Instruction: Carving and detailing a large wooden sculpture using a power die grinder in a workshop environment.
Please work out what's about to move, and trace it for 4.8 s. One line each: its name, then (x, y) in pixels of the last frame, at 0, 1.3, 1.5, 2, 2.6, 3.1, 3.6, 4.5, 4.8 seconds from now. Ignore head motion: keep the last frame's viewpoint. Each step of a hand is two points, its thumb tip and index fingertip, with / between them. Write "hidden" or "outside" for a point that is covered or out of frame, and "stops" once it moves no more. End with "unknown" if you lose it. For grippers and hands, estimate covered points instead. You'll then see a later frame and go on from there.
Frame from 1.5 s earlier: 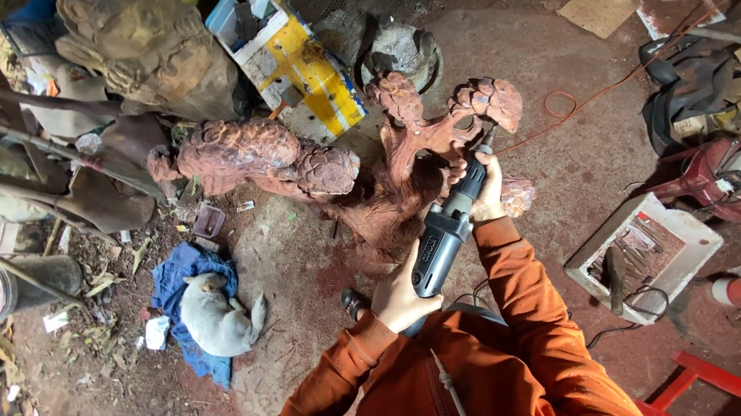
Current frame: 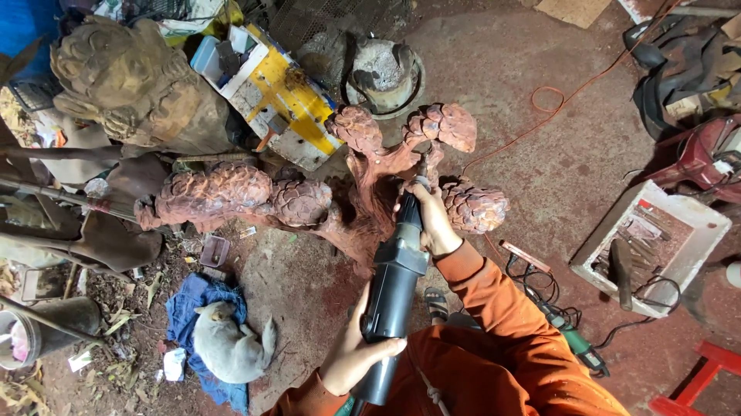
black and grey die grinder: (399, 263) (401, 255) (402, 256) (403, 256) (404, 266) (399, 270) (377, 267) (369, 265) (364, 265)
left hand: (400, 346)/(375, 277) (409, 336)/(376, 265) (409, 335)/(375, 267) (409, 332)/(377, 266) (407, 345)/(377, 280) (389, 350)/(370, 285) (349, 338)/(344, 277) (335, 331)/(337, 274) (340, 333)/(334, 270)
right hand: (411, 188)/(417, 185) (414, 180)/(412, 181) (412, 182)/(413, 183) (413, 184)/(416, 179) (413, 191)/(414, 187) (416, 203)/(415, 195) (405, 204)/(407, 192) (401, 205)/(402, 200) (399, 205)/(399, 201)

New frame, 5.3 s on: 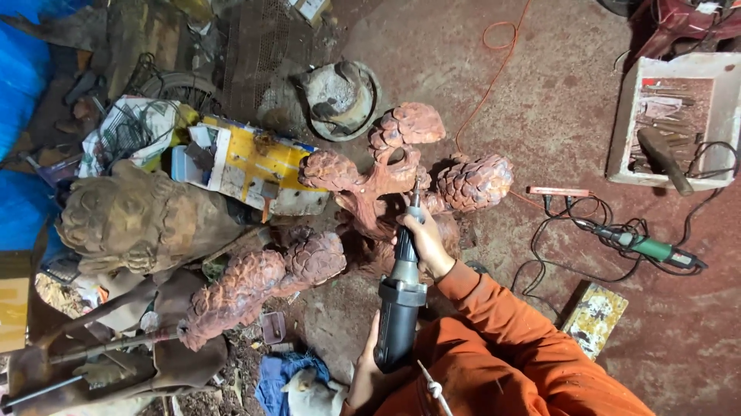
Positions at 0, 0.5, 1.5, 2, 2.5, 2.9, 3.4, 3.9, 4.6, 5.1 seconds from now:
black and grey die grinder: (402, 291) (399, 293) (397, 299) (397, 295) (403, 292) (409, 287) (408, 282) (408, 280) stops
left hand: (413, 370)/(386, 308) (413, 371)/(375, 314) (408, 368)/(375, 319) (407, 358)/(375, 315) (407, 355)/(380, 316) (415, 349)/(385, 308) (423, 352)/(382, 307) (426, 346)/(386, 304) (422, 338)/(392, 300) (394, 319)/(397, 298)
right hand: (407, 222)/(404, 208) (397, 223)/(397, 204) (396, 232)/(398, 210) (394, 225)/(396, 214) (399, 223)/(400, 207) (407, 215)/(407, 207) (403, 212)/(403, 206) (400, 209)/(399, 205) stops

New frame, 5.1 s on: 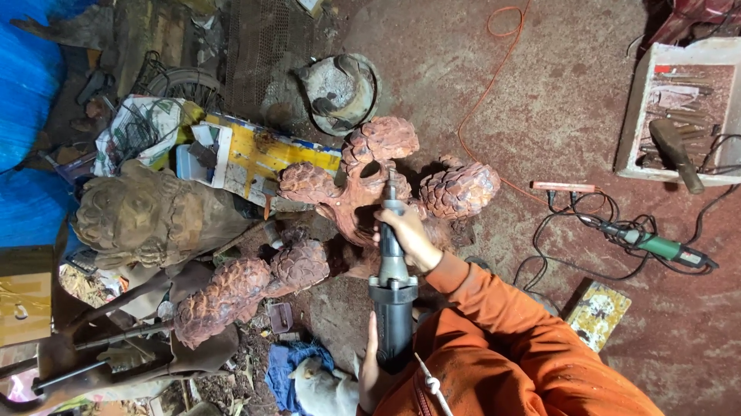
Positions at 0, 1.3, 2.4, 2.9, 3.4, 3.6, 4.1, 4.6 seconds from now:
black and grey die grinder: (393, 289) (397, 276) (389, 281) (393, 285) (374, 299) (374, 298) (381, 295) (415, 341)
left hand: (372, 328)/(378, 306) (417, 347)/(378, 299) (416, 353)/(366, 307) (413, 359)/(369, 307) (403, 374)/(353, 324) (404, 375)/(354, 325) (415, 373)/(359, 323) outside/(396, 364)
right hand: (379, 216)/(381, 209) (386, 203)/(385, 207) (371, 206)/(383, 199) (386, 212)/(387, 205) (353, 222)/(363, 212) (352, 227)/(359, 211) (357, 223)/(363, 208) (408, 266)/(408, 261)

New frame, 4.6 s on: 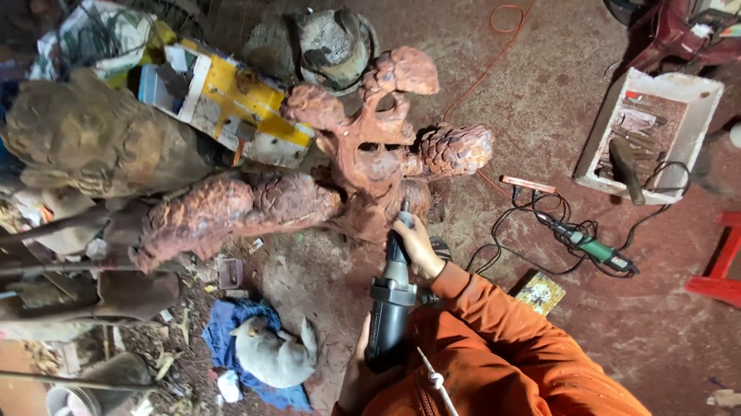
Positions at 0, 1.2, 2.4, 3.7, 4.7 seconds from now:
black and grey die grinder: (394, 292) (354, 285) (354, 274) stops
left hand: (402, 372)/(372, 312) (335, 342)/(340, 316) (327, 338)/(334, 274) (326, 343)/(327, 284) (328, 342)/(330, 280)
right hand: (396, 223)/(395, 221) (386, 213)/(379, 218) (396, 210)/(387, 216) (384, 212)/(380, 213) (390, 211)/(386, 214)

